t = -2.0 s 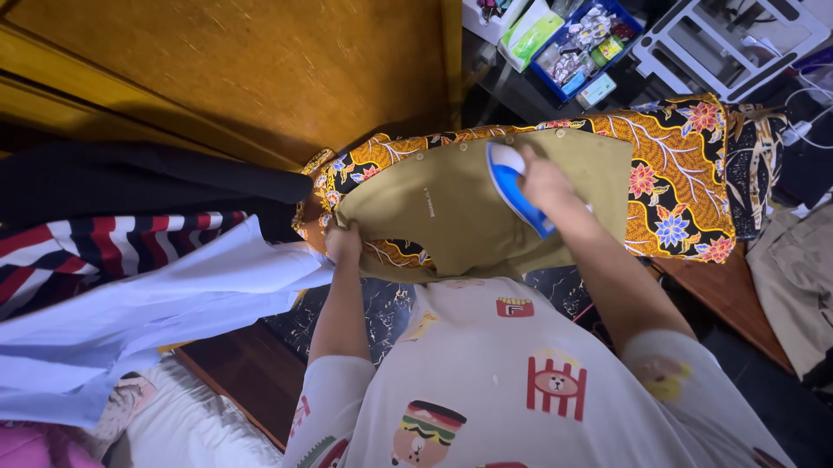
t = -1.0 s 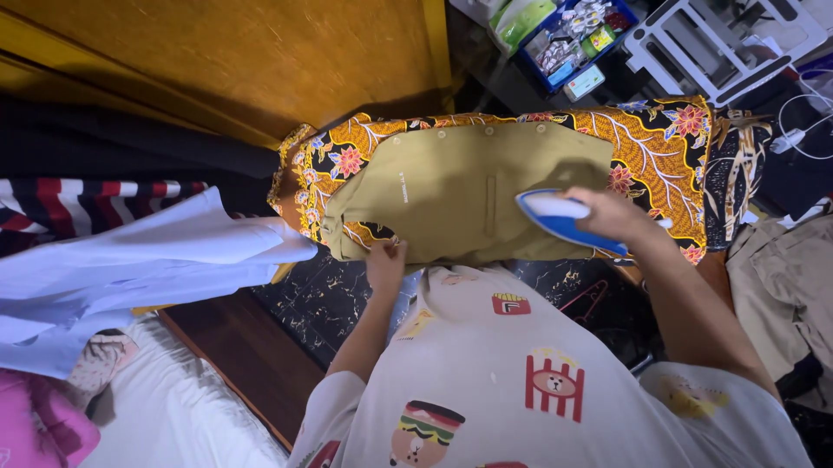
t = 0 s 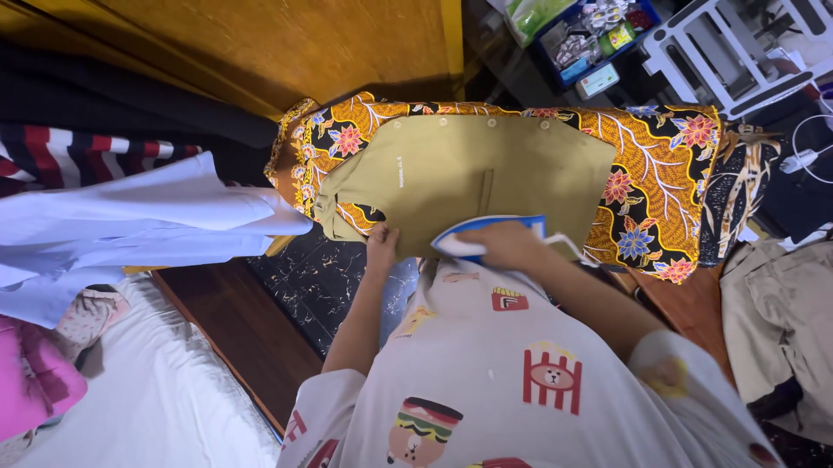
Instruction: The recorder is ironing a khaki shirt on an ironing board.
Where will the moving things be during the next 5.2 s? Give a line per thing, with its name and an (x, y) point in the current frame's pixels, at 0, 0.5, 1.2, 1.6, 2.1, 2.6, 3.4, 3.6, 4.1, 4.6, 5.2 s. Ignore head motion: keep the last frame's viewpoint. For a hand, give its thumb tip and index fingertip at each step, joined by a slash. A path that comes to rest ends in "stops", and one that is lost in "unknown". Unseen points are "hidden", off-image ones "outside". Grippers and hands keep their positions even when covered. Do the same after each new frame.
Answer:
blue and white iron: (484, 239) (561, 245) (515, 230) (560, 190) (593, 209) (683, 205) (706, 210) stops
khaki sleeveless shirt: (462, 185) (460, 188) (474, 192) (476, 193) (484, 193) (502, 195) (533, 182) (522, 151) (470, 172) stops
left hand: (398, 229)/(395, 232) (395, 223)/(397, 217) (375, 208)/(374, 202) (358, 208)/(324, 187) (356, 199)/(350, 194) (387, 180)/(393, 177) (333, 116)/(343, 65) (326, 60)/(331, 41) (400, 166)/(388, 145) (402, 189)/(395, 177) (430, 137)/(425, 132)
right hand: (485, 256)/(458, 239) (570, 252)/(558, 219) (527, 238)/(513, 208) (575, 186)/(575, 156) (610, 209)/(618, 180) (670, 193)/(686, 163) (748, 139)/(751, 134) (731, 74)/(734, 78) (568, 200)/(590, 186) (598, 203)/(603, 210) (586, 220)/(594, 225)

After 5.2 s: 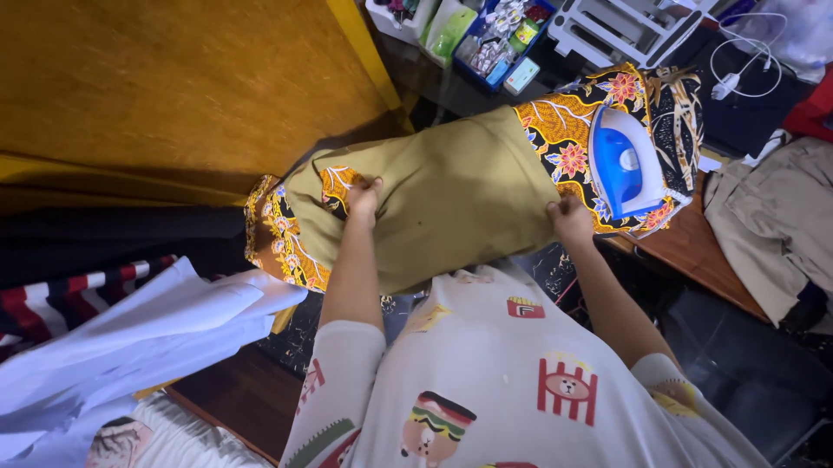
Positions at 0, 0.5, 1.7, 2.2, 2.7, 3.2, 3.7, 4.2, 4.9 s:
blue and white iron: (625, 164) (625, 164) (625, 164) (605, 163) (497, 216) (393, 217) (519, 162) (387, 183) (415, 205)
khaki sleeveless shirt: (429, 198) (431, 195) (416, 198) (421, 203) (411, 207) stops
left hand: (380, 180)/(374, 177) (353, 148)/(348, 132) (303, 243)/(276, 245) (325, 245)/(320, 242) (304, 267)/(298, 251) (318, 249)/(281, 252) (351, 211)/(328, 198) (334, 208)/(321, 205) (283, 218)/(289, 215)
right hand: (549, 205)/(558, 206) (536, 171)/(533, 170) (542, 206)/(548, 178) (615, 155)/(639, 122) (510, 213)/(510, 195) (389, 210)/(385, 206) (544, 149)/(548, 132) (389, 174)/(385, 169) (443, 199)/(438, 187)

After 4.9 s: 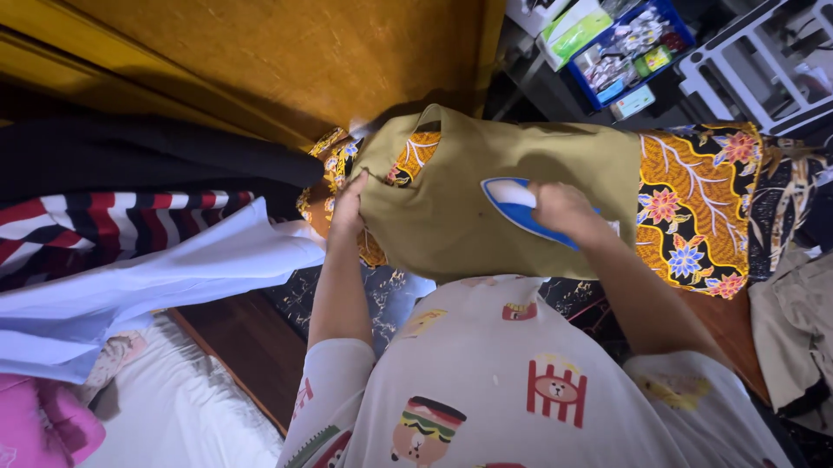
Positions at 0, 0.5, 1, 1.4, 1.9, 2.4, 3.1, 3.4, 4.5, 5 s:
blue and white iron: (534, 211) (429, 189) (500, 195) (427, 216) (441, 244) (507, 226) (496, 247) (483, 243) (581, 198) (462, 177)
khaki sleeveless shirt: (488, 198) (494, 202) (501, 207) (507, 212) (507, 206) (496, 194) (482, 198) stops
left hand: (363, 173)/(366, 172) (362, 190)/(363, 182) (376, 224)/(362, 215) (371, 237)/(354, 222) (363, 243)/(355, 243) (387, 229)/(351, 221) (360, 222)/(358, 221) (359, 220)/(351, 222) (365, 225)/(360, 221) (366, 224)/(360, 218)
right hand: (539, 209)/(535, 195) (421, 179)/(420, 177) (503, 184)/(495, 175) (413, 211)/(410, 209) (435, 252)/(425, 241) (513, 214)/(513, 210) (495, 250)/(487, 241) (480, 245)/(475, 237) (599, 188)/(599, 181) (458, 169)/(452, 166)

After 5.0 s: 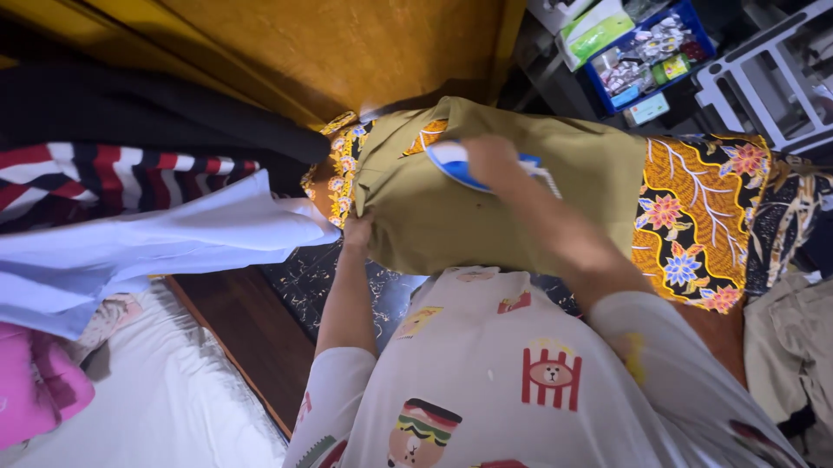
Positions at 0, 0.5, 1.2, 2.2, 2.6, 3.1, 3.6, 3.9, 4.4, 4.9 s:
blue and white iron: (476, 166) (470, 229) (541, 208) (573, 245) (589, 199) (588, 175) (586, 173) (539, 176) (448, 173) (479, 194)
right hand: (473, 157)/(466, 154) (459, 227)/(454, 218) (557, 201)/(554, 193) (589, 247)/(585, 236) (609, 192)/(609, 183) (599, 171)/(611, 140) (590, 175)/(605, 164) (533, 177)/(541, 158) (427, 178)/(432, 157) (471, 189)/(477, 177)

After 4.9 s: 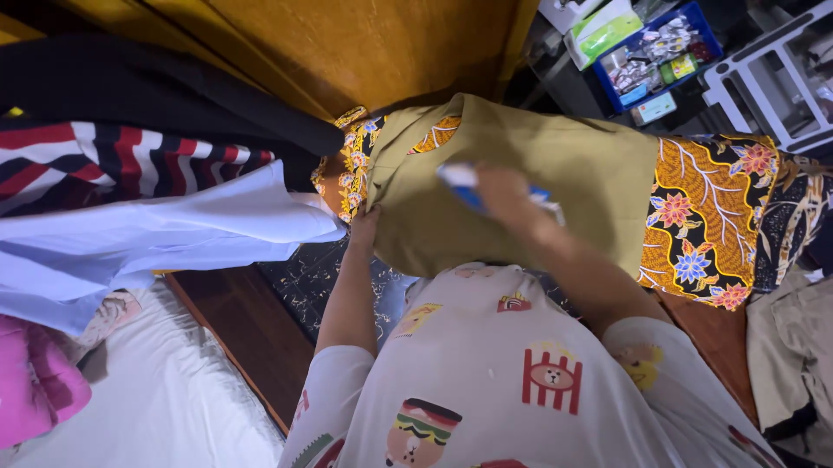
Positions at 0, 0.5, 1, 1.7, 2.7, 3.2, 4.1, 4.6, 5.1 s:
blue and white iron: (484, 192) (563, 195) (550, 229) (582, 255) (725, 210) stops
left hand: (378, 204)/(377, 196) (372, 203)/(370, 199) (395, 208)/(382, 196) (393, 210)/(384, 200) (404, 218)/(394, 212) (369, 185)/(377, 171) (399, 182)/(398, 179) (399, 192)/(401, 190) (393, 221)/(382, 210)
right hand: (476, 187)/(483, 175) (560, 190)/(578, 180) (553, 220)/(564, 214) (575, 256)/(597, 244) (640, 226)/(654, 219) (632, 221)/(632, 221) (643, 215)/(662, 215) (660, 238)/(660, 247) (653, 247)/(670, 241)

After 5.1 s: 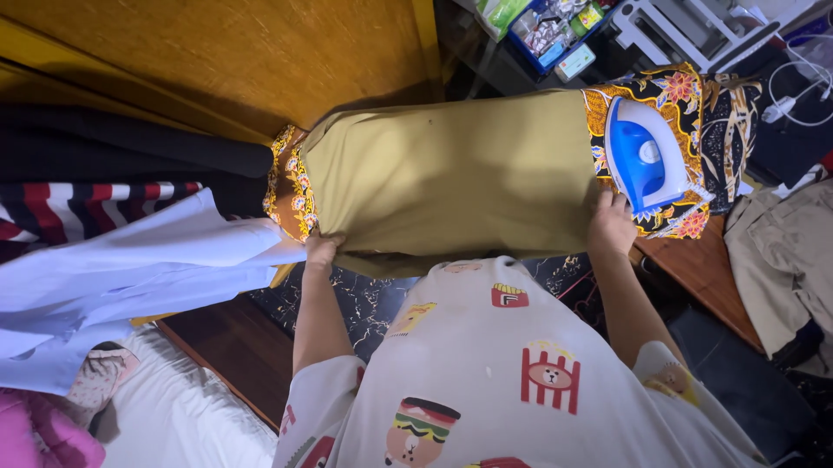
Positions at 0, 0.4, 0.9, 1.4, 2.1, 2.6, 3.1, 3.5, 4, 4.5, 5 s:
blue and white iron: (644, 155) (636, 160) (544, 222) (579, 149) (428, 235) (579, 213) (450, 219) (369, 231) (525, 192) (425, 206) (369, 186)
left hand: (345, 235)/(334, 226) (307, 203)/(332, 199) (335, 211)/(346, 209) (327, 212)/(330, 202) (294, 204)/(291, 206) (327, 210)/(326, 205) (313, 210)/(303, 203) (309, 208)/(300, 208) (283, 179)/(301, 179) (276, 177)/(285, 167) (298, 190)/(284, 174)
right hand: (593, 206)/(608, 197) (649, 150)/(675, 140) (541, 215)/(565, 206) (578, 129)/(603, 123) (414, 248)/(420, 229) (580, 205)/(600, 196) (440, 230)/(447, 212) (348, 243)/(350, 229) (525, 189)/(546, 179) (415, 217)/(422, 199) (353, 188)/(354, 172)

